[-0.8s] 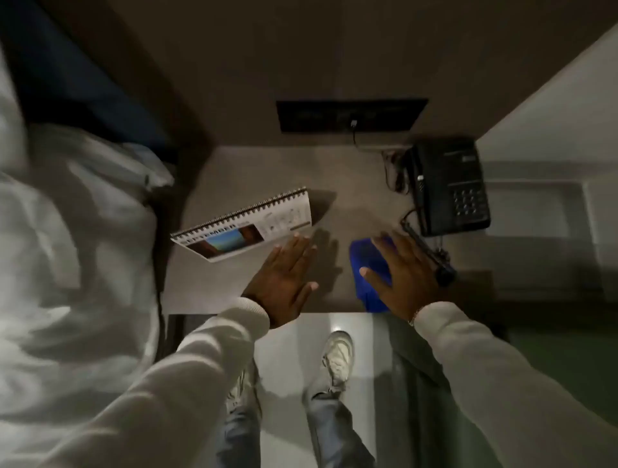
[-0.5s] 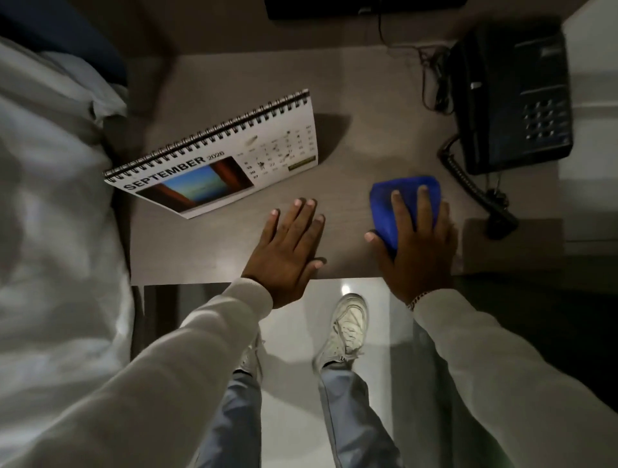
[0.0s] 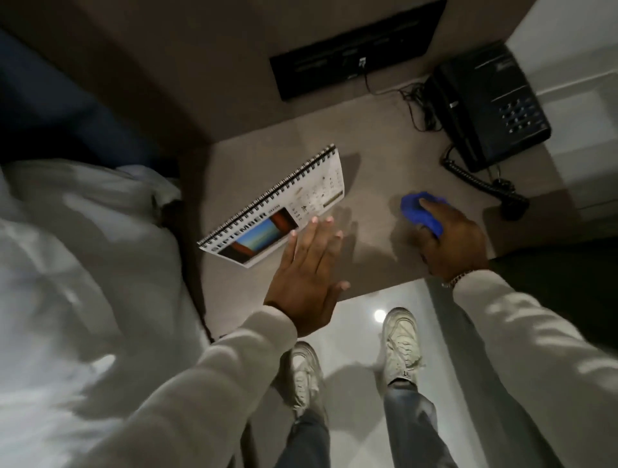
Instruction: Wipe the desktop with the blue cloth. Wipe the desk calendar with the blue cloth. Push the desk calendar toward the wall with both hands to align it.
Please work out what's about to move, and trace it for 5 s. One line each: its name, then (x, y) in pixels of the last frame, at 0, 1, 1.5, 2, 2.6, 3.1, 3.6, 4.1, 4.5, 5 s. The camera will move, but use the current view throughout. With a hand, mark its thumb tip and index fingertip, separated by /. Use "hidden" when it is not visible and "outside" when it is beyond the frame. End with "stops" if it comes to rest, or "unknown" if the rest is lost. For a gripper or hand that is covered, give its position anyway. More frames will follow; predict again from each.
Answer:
blue cloth: (423, 212) (288, 233) (314, 221) (323, 213) (295, 230) (304, 229) (410, 230) (430, 220) (438, 213) (438, 213)
left hand: (344, 280)/(337, 233) (286, 242)/(295, 172) (288, 242)/(297, 172) (287, 240)/(298, 174) (287, 240)/(296, 174) (285, 240)/(296, 177) (291, 231)/(282, 175) (287, 244)/(249, 199) (250, 242)/(195, 211) (176, 218)/(215, 211)
right hand: (423, 231)/(427, 203) (266, 240)/(289, 215) (292, 223)/(314, 205) (305, 215)/(326, 198) (274, 240)/(297, 220) (287, 231)/(308, 212) (402, 257)/(406, 231) (392, 252)/(416, 206) (364, 195)/(386, 155) (334, 129)/(329, 143)

